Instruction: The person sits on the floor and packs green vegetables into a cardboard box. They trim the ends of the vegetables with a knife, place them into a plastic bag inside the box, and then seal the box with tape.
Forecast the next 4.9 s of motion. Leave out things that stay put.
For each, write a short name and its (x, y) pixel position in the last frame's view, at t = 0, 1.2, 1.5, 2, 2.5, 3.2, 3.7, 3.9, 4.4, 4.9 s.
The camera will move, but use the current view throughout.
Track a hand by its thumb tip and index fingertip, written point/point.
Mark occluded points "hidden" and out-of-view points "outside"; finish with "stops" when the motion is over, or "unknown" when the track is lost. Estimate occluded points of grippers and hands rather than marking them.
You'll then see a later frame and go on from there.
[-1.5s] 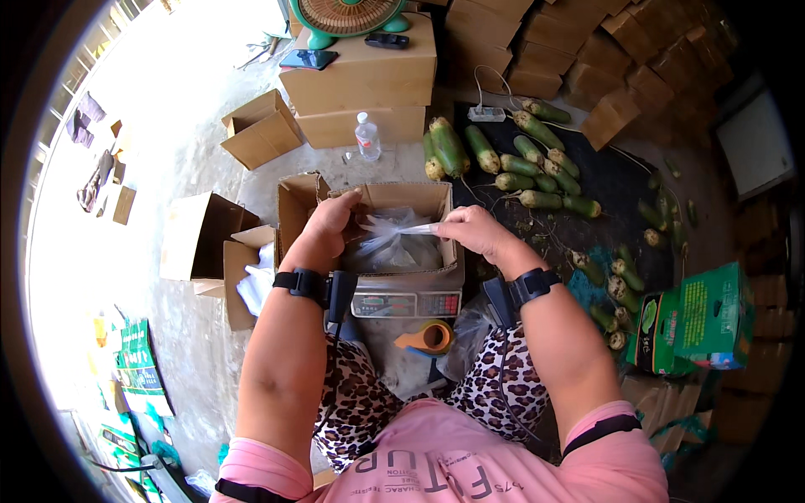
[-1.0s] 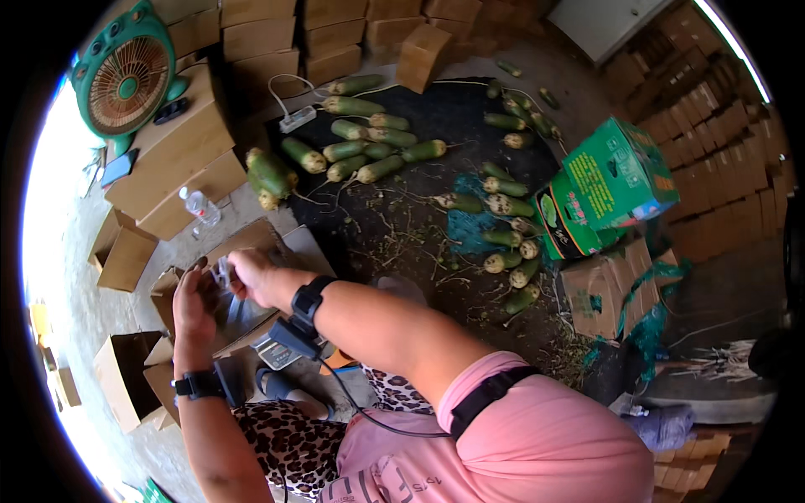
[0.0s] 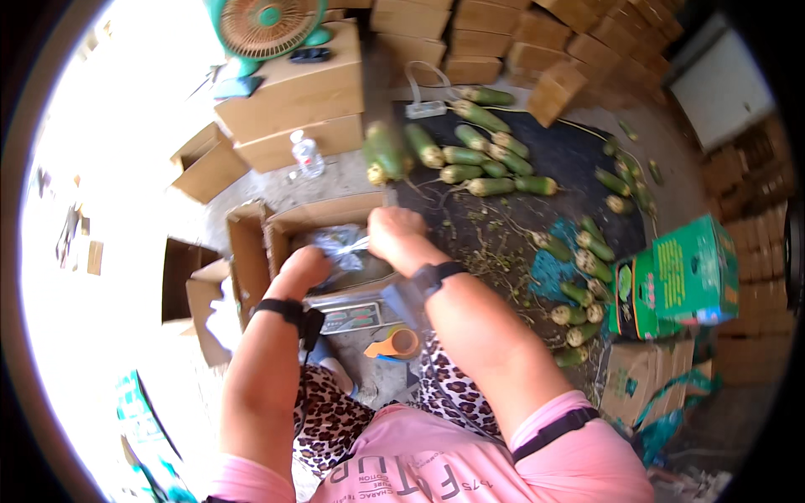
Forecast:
dirty beige rag: hidden hidden (279, 433) (316, 403) (270, 432) (270, 426) (269, 434) (269, 439) (277, 423) (285, 409)
left hand: (325, 259)/(317, 261) (200, 441)/(201, 405) (212, 476)/(206, 457) (324, 415)/(329, 413) (254, 470)/(264, 448) (268, 472)/(264, 453) (267, 444)/(266, 439) (256, 416)/(253, 410) (312, 285)/(309, 284) (281, 282)/(274, 286)
right hand: (378, 234)/(380, 231) (208, 467)/(190, 440) (243, 390)/(247, 374) (285, 418)/(276, 398) (271, 453)/(264, 439) (261, 447)/(268, 436) (251, 462)/(243, 450) (238, 448)/(222, 434) (419, 262)/(417, 250) (418, 284)/(414, 273)

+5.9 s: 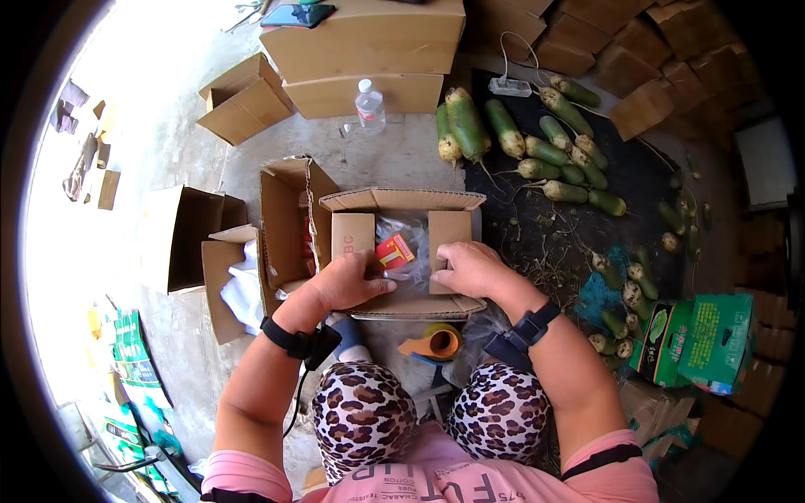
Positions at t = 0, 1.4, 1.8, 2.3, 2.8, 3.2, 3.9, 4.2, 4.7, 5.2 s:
small brown cardboard shipping box: (402, 254) (427, 246) (428, 246) (429, 244) (430, 246) (435, 250) (431, 245) (422, 251) (403, 256) (399, 256)
blue and orange tape dispenser: (433, 345) (433, 345) (433, 345) (433, 345) (433, 345) (433, 345) (531, 250) (414, 206) (429, 201) (440, 201)
left hand: (388, 290)/(378, 273) (372, 216)/(379, 214) (416, 236)/(384, 207) (429, 247)/(394, 209) (440, 281)/(421, 242) (446, 287)/(427, 246) (454, 295)/(433, 255) (455, 293)/(436, 253) (386, 206)/(396, 218) (396, 171)/(416, 192)
right hand: (432, 276)/(445, 267) (455, 193)/(479, 178) (447, 206)/(466, 183) (442, 202)/(471, 184) (443, 193)/(471, 182) (473, 293)/(469, 299) (537, 251)/(558, 254) (431, 198)/(453, 198) (459, 188)/(473, 191) (473, 196)/(485, 191)

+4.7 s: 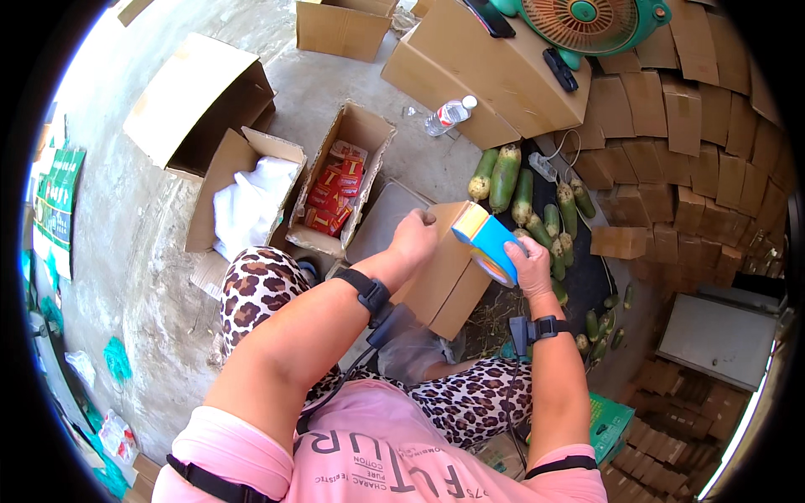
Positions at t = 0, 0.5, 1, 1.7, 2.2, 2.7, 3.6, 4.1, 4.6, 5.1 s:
small brown cardboard shipping box: (447, 270) (446, 270) (446, 270) (446, 270) (446, 270) (446, 267) (454, 266) (456, 240) (449, 235) (448, 236)
blue and orange tape dispenser: (488, 243) (492, 245) (492, 240) (499, 243) (493, 245) (487, 237) (491, 235) (474, 208) (472, 211) (476, 218)
left hand: (440, 218)/(435, 229) (467, 198)/(471, 224) (458, 208)/(461, 214) (422, 195)/(427, 202) (423, 193)/(425, 199) (426, 206)/(426, 210) (430, 222)/(422, 224) (460, 279)/(447, 225) (449, 267)/(441, 220) (448, 267)/(435, 226)
right hand: (506, 244)/(507, 249) (510, 255)/(514, 254) (510, 252)/(513, 252) (505, 268)/(517, 239) (512, 278)/(510, 231) (489, 258)/(504, 228) (484, 253)/(499, 231) (468, 216)/(483, 203) (466, 208)/(475, 201) (475, 218)/(481, 215)

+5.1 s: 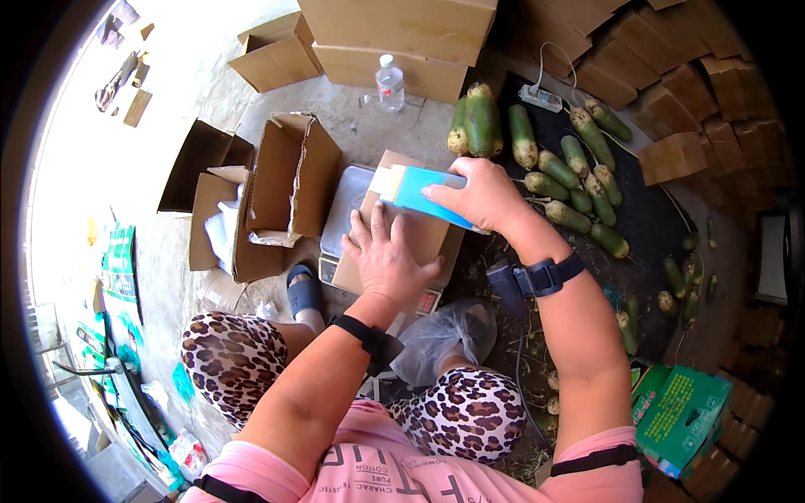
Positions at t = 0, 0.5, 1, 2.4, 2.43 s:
small brown cardboard shipping box: (402, 230) (404, 229) (405, 229) (376, 238) (376, 238)
blue and orange tape dispenser: (430, 195) (543, 245) (492, 267) (446, 336) (443, 332)
left hand: (435, 263)/(402, 214) (431, 261)/(400, 218) (427, 260)/(396, 216) (399, 294)/(418, 298) (398, 293)/(413, 296)
right hand: (438, 192)/(459, 181) (552, 248)/(556, 239) (450, 249)/(459, 236) (472, 347)/(474, 321) (468, 344)/(472, 320)

